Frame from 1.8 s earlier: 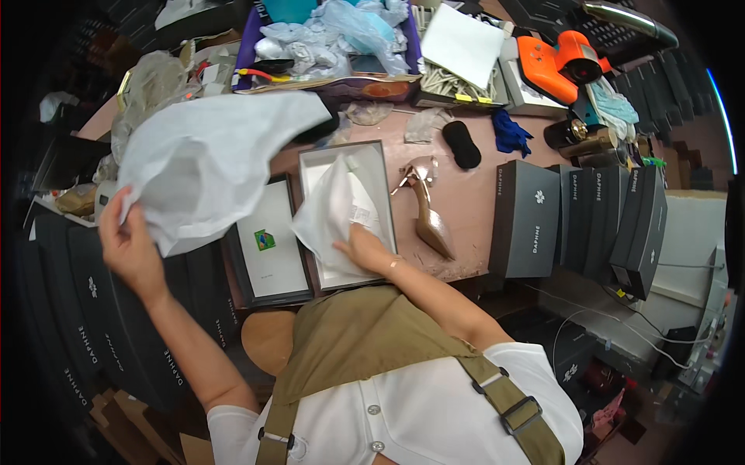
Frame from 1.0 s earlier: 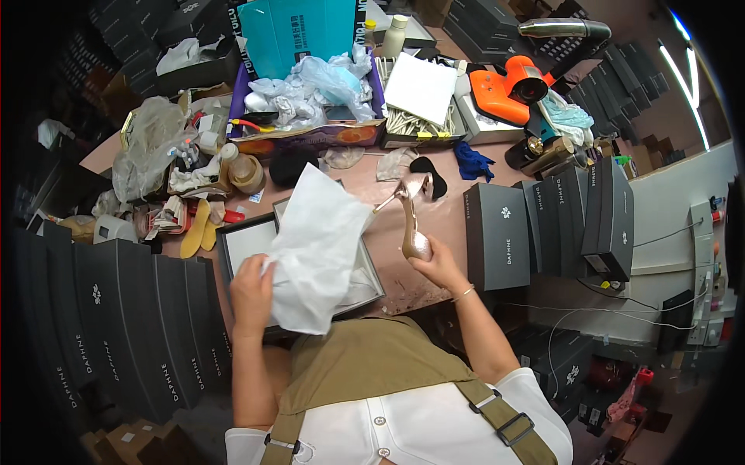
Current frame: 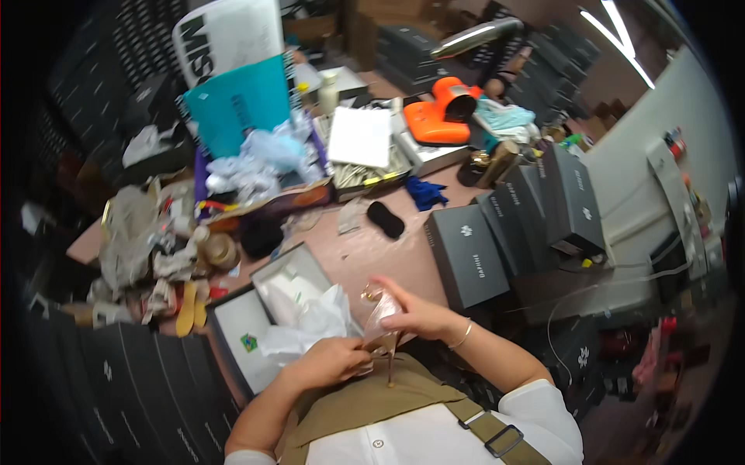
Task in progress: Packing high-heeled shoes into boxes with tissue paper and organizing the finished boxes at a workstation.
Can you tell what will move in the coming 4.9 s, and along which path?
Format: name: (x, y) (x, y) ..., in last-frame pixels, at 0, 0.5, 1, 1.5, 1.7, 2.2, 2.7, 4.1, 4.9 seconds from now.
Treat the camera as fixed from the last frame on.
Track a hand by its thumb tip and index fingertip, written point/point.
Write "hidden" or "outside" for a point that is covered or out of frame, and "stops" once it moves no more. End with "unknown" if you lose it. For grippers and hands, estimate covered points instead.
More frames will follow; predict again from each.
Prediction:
rose-gold high-heeled shoe: (382, 322) (409, 325) (359, 311) (385, 274) (403, 278) hidden hidden hidden hidden
white tissue shoe bag: (309, 329) (305, 284) (283, 213) (330, 231) (360, 244) (389, 277) (318, 285) (380, 256) (370, 288)
left hand: (366, 368)/(360, 363) (242, 210)/(249, 211) (252, 215)/(243, 219) (324, 246)/(321, 241) (361, 278)/(357, 259) (399, 354)/(409, 337) (298, 320)/(305, 307) (323, 320)/(319, 313) (339, 287)/(312, 268)
right hand: (382, 325)/(371, 288) (463, 333)/(451, 320) (451, 317)/(407, 301) (452, 268)/(422, 269) (436, 275)/(411, 268) (414, 285)/(390, 272) (320, 345)/(304, 325) (386, 255)/(379, 249) (379, 289)/(369, 278)

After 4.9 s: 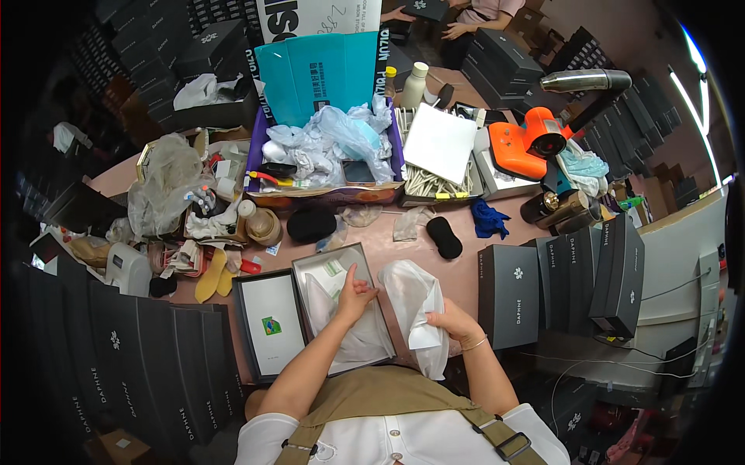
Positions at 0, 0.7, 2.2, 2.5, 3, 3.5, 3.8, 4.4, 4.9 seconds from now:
white tissue shoe bag: (414, 312) (336, 299) hidden hidden hidden hidden hidden hidden hidden
gray shoebox base: (343, 309) (343, 309) (354, 318) (510, 297) (516, 283) (516, 283) (516, 283) (516, 299) (517, 294)
gray DAPHNE shoebox lid: (271, 325) (271, 325) (352, 306) (528, 294) (531, 283) (531, 283) (531, 283) (520, 294) (512, 288)
gray shoebox base: hidden hidden hidden hidden (161, 388) (212, 371) (317, 342) (322, 325) (322, 325)
gray DAPHNE shoebox lid: hidden hidden hidden hidden (129, 378) (211, 370) (321, 337) stops
left hand: (378, 293)/(355, 265) (343, 321)/(336, 319) (343, 342)/(337, 327) (467, 383)/(474, 351) (126, 432)/(117, 427) (199, 426)/(185, 400) (293, 363)/(281, 346) (503, 321)/(491, 297) (491, 290)/(476, 291)
right hand: (425, 317)/(415, 298) (342, 294)/(342, 269) (388, 328)/(396, 302) (545, 313)/(545, 301) (271, 398)/(234, 361) (253, 389)/(242, 333) (352, 351)/(348, 328) (532, 339)/(519, 333) (602, 341)/(593, 331)

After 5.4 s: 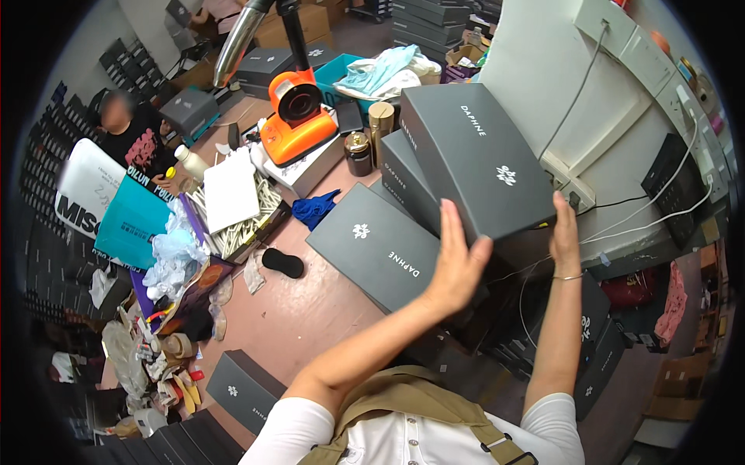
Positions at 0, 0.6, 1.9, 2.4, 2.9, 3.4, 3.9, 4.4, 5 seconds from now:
white tissue shoe bag: hidden hidden (282, 366) (282, 366) (282, 366) (244, 345) (211, 382) (242, 411) (198, 405)
white paper tags: hidden hidden (232, 347) (232, 347) (251, 340) (254, 351) stops
left hand: (487, 240)/(445, 203) (306, 369)/(277, 354) (225, 441)/(219, 433) (269, 339)/(260, 317) (275, 372)/(271, 364) (288, 375)/(286, 366) (228, 417)/(243, 394) (255, 442)/(241, 413) (217, 412)/(226, 394)
right hand: (558, 192)/(541, 188) (328, 339)/(318, 321) (264, 445)/(262, 438) (284, 366)/(286, 361) (270, 337)/(272, 335) (238, 333)/(243, 328) (213, 379)/(213, 367) (223, 419)/(194, 382) (244, 415)/(239, 395)

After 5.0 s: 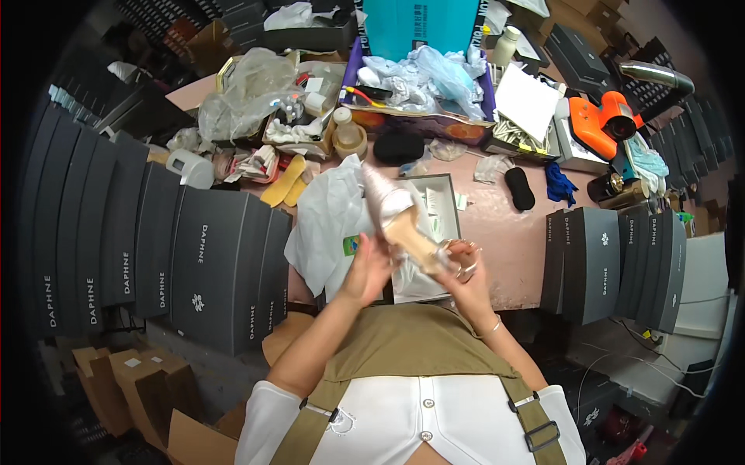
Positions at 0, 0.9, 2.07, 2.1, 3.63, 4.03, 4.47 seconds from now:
rose-gold high-heeled shoe: (407, 229) (392, 274) (385, 295) (386, 295) (381, 268) (388, 297) (374, 280)
white paper stuffing wad: (396, 205) (378, 246) (433, 205) stops
left hand: (365, 242)/(379, 232) (356, 251)/(394, 256) (346, 234)/(353, 227) (347, 232)/(354, 224) (374, 199)/(392, 203) (363, 218)/(379, 222) (358, 210)/(383, 214)
right hand: (437, 278)/(448, 254) (400, 258)/(402, 253) (363, 295)/(347, 274) (372, 299)/(356, 279) (381, 249)/(377, 223) (366, 257)/(367, 236) (441, 219)/(444, 204)

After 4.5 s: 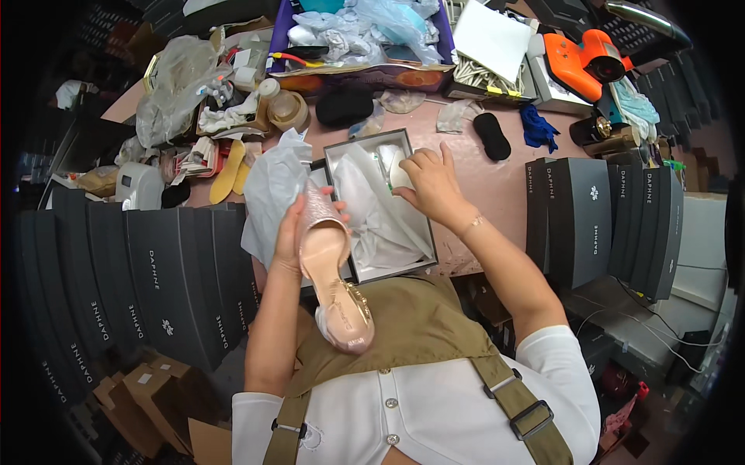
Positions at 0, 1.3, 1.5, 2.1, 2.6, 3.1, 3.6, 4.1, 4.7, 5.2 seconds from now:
rose-gold high-heeled shoe: (329, 267) (322, 244) (309, 243) (320, 284) (320, 298) (242, 246) stops
white tissue shoe bag: (372, 212) (372, 212) (372, 212) (372, 212) (372, 212) (369, 212) (351, 253) (350, 242) (336, 293) (368, 211)
white paper stuffing wad: (393, 165) (393, 165) (378, 155) (331, 231) (329, 230) hidden hidden hidden hidden hidden
left hand: (299, 194)/(329, 191) (339, 248)/(342, 229) (327, 226)/(337, 220) (345, 253)/(330, 224) (340, 267)/(321, 231) (336, 253)/(295, 214) (332, 258)/(332, 234) (262, 223)/(292, 214) (301, 288)/(292, 247) (365, 245)/(370, 234)
right hand: (400, 185)/(401, 167) (382, 174)/(381, 160) (380, 166)/(372, 147) (349, 247)/(334, 237) (325, 245)/(322, 192) (375, 229)/(385, 227) (343, 204)/(372, 151) (303, 292)/(290, 278) (405, 287)/(381, 253) (469, 230)/(485, 218)

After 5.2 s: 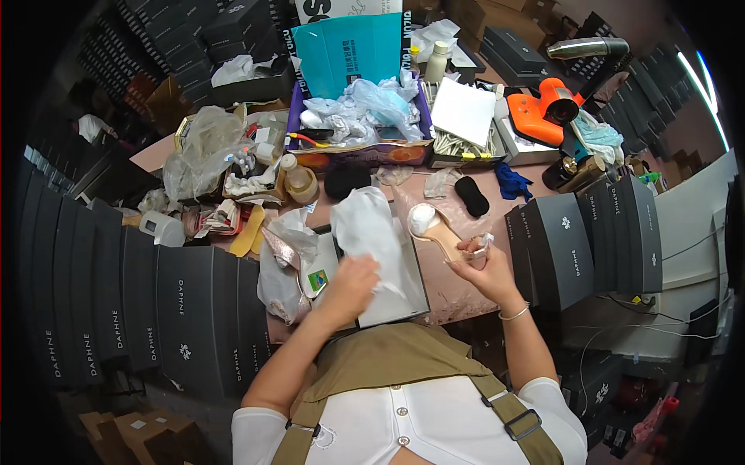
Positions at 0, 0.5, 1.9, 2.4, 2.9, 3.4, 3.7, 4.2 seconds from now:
white tissue shoe bag: (372, 246) (368, 263) stops
rose-gold high-heeled shoe: (446, 236) (363, 283) (363, 297) (373, 314) (390, 305) (383, 311) (360, 245) (365, 291)
white paper stuffing wad: (423, 217) (359, 261) (366, 199) stops
left hand: (371, 290)/(374, 280) (328, 265)/(372, 267) (310, 267)/(337, 260) (338, 265)/(350, 266) (341, 255)/(347, 254) (336, 257)/(347, 259) (307, 229)/(329, 230) (330, 227)/(346, 226)
right hand: (454, 266)/(466, 255) (395, 272)/(388, 251) (322, 280)/(336, 276) (375, 307)/(366, 318) (362, 288)/(368, 281) (358, 302)/(359, 300) (410, 247)/(403, 242) (349, 284)/(340, 281)

